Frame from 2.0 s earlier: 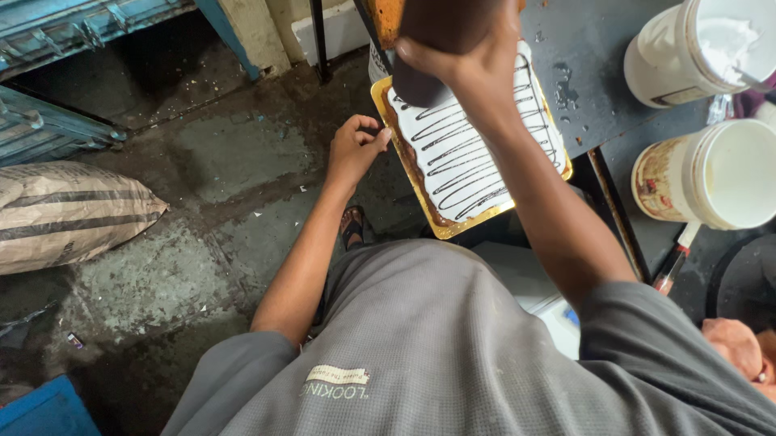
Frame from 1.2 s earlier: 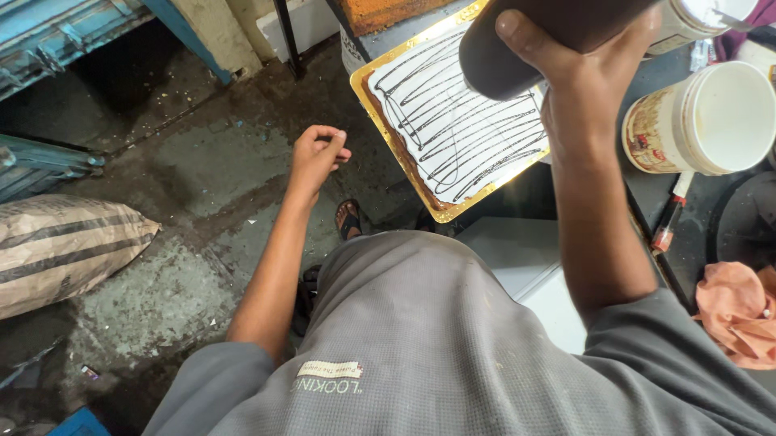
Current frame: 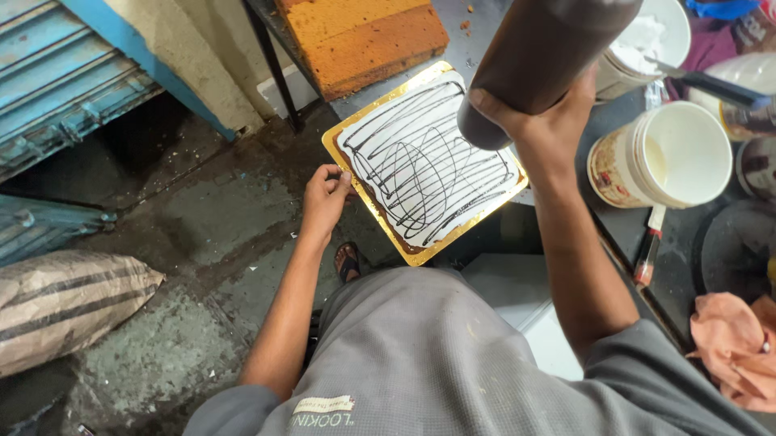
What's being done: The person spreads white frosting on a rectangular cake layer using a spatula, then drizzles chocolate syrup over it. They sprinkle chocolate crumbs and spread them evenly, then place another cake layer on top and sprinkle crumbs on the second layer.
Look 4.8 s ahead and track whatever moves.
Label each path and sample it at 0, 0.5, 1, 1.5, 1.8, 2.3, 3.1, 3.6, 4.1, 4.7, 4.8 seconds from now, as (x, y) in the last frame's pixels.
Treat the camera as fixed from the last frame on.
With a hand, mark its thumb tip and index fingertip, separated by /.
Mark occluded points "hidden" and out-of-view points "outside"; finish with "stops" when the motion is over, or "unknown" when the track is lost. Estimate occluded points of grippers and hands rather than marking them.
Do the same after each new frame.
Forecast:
brown chocolate syrup squeeze bottle: (546, 55) (429, 18) outside (564, 39) (610, 73) (634, 25) (553, 136) (559, 141) (599, 87) (506, 30) (510, 42)
right hand: (477, 91)/(538, 31) (382, 47)/outside outside (518, 71)/(576, 14) (552, 115)/(608, 62) (582, 41)/outside (497, 175)/(537, 139) (494, 180)/(541, 140) (529, 118)/(576, 67) (468, 33)/outside (453, 74)/(495, 15)

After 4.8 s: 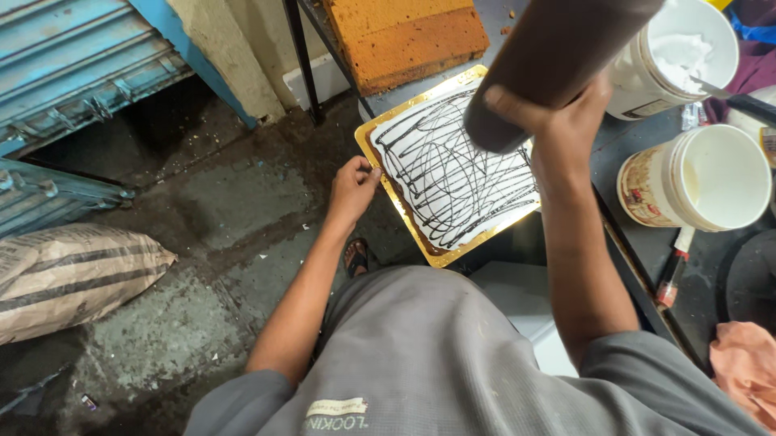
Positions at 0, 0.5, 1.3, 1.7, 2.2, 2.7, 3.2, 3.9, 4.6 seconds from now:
brown chocolate syrup squeeze bottle: (558, 58) (455, 26) (576, 36) (582, 24) outside outside (618, 6) stops
left hand: (378, 169)/(374, 173) (382, 170)/(377, 175) (384, 170)/(383, 175) (391, 173)/(390, 178) (380, 174)/(379, 177) (378, 165)/(378, 167) (384, 163)/(379, 159) (410, 167)/(366, 138) (513, 165)/(482, 111)
right hand: (498, 86)/(546, 30) (415, 38)/outside (610, 1)/(573, 18) outside outside outside (690, 153)/(660, 151) (541, 185)/(610, 137) (612, 191)/(650, 172)

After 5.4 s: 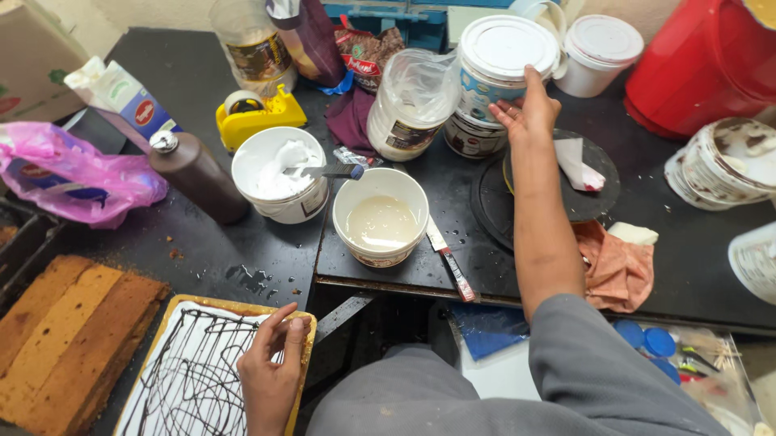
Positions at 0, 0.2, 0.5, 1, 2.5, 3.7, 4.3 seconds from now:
white and blue bucket of chocolate crumbs: (500, 79) (511, 73) (551, 61) (292, 272) (521, 99) hidden (499, 88)
round white bucket lid: (509, 47) (521, 47) (562, 45) (272, 283) (535, 70) hidden (505, 62)
left hand: (298, 323)/(294, 307) (295, 312)/(296, 298) (283, 307)/(284, 296) (218, 333)/(221, 308) (279, 347)/(268, 334) outside outside/(166, 435)
right hand: (533, 67)/(528, 87) (541, 63)/(532, 78) (595, 75)/(591, 64) (346, 278)/(340, 253) (550, 83)/(541, 95) (330, 293)/(330, 274) (323, 271)/(320, 237)

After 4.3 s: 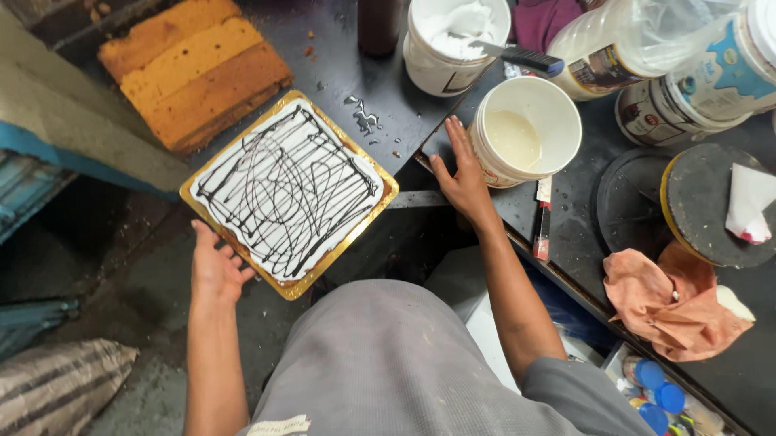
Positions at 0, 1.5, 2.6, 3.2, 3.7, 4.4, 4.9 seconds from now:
white and blue bucket of chocolate crumbs: (734, 67) (734, 67) (734, 67) (734, 67) (770, 44) (482, 127) (452, 111)
round white bucket lid: (766, 34) (766, 34) (766, 34) (766, 34) outside (489, 128) (460, 95)
white frosting bucket with spatula: (456, 42) (456, 42) (451, 25) outside stops
left hand: (195, 222)/(228, 223) (192, 237)/(192, 194) (377, 107)/(357, 86) (385, 115)/(363, 98) (451, 108)/(434, 88) (395, 153)/(396, 148) (397, 70)/(409, 98)
right hand: (433, 159)/(448, 122) (320, 245)/(313, 213) (427, 73)/(477, 57) (662, 52)/(676, 34) outside (576, 139)/(562, 111) (467, 141)/(489, 121)

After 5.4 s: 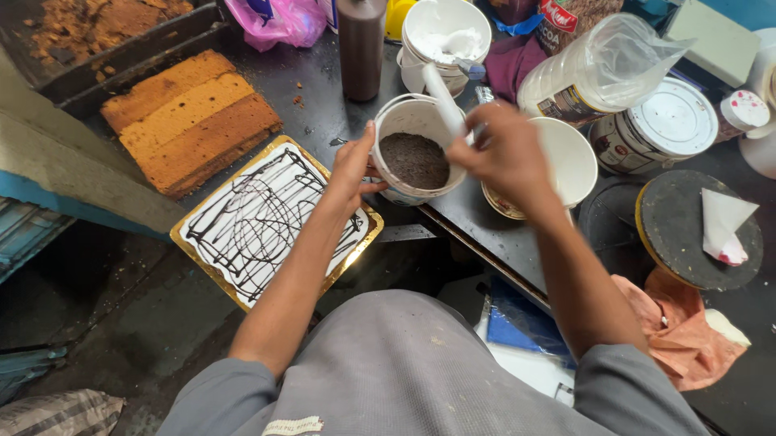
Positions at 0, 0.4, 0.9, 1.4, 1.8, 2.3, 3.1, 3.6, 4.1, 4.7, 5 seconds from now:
white and blue bucket of chocolate crumbs: (418, 148) (428, 146) (441, 159) (455, 151) (443, 146) (378, 168) stops
round white bucket lid: (445, 103) (670, 107) (723, 95) (691, 89) (691, 89) hidden hidden hidden hidden hidden hidden
left hand: (371, 124)/(382, 151) (395, 160)/(381, 149) (399, 162)/(393, 158) (411, 152)/(403, 150) (415, 144)/(401, 148) (173, 248)/(175, 251) (125, 304)/(130, 308) (119, 331)/(124, 333) (149, 313)/(153, 314) (152, 316)/(155, 313) (156, 318)/(158, 315)
right hand: (460, 145)/(470, 131) (742, 151)/(724, 141) (755, 103)/(738, 109) (718, 67)/(714, 71) (438, 147)/(429, 128) (417, 175)/(402, 161) (259, 187)/(248, 175) (203, 193)/(190, 181) (218, 239)/(210, 235) (226, 163)/(219, 164) (197, 231)/(180, 234)

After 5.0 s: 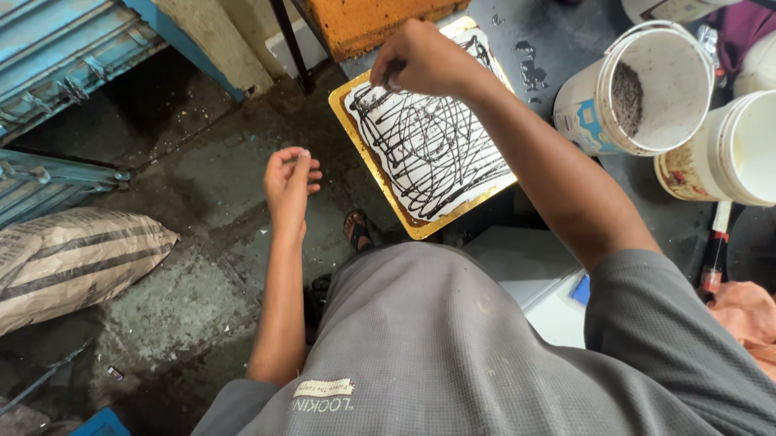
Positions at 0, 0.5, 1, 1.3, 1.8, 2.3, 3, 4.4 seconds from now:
left hand: (305, 154)/(303, 153) (320, 162)/(318, 161) (333, 136)/(330, 134) (338, 141)/(333, 139) (335, 137)/(330, 136) (325, 141)/(320, 139) (324, 136)/(320, 134) (306, 153)/(303, 152)
right hand: (393, 77)/(376, 74) (490, 89)/(474, 77) (479, 169)/(460, 164) (614, 64)/(588, 52) (566, 10)/outside (635, 18)/outside (670, 80)/(672, 69) (493, 7)/outside

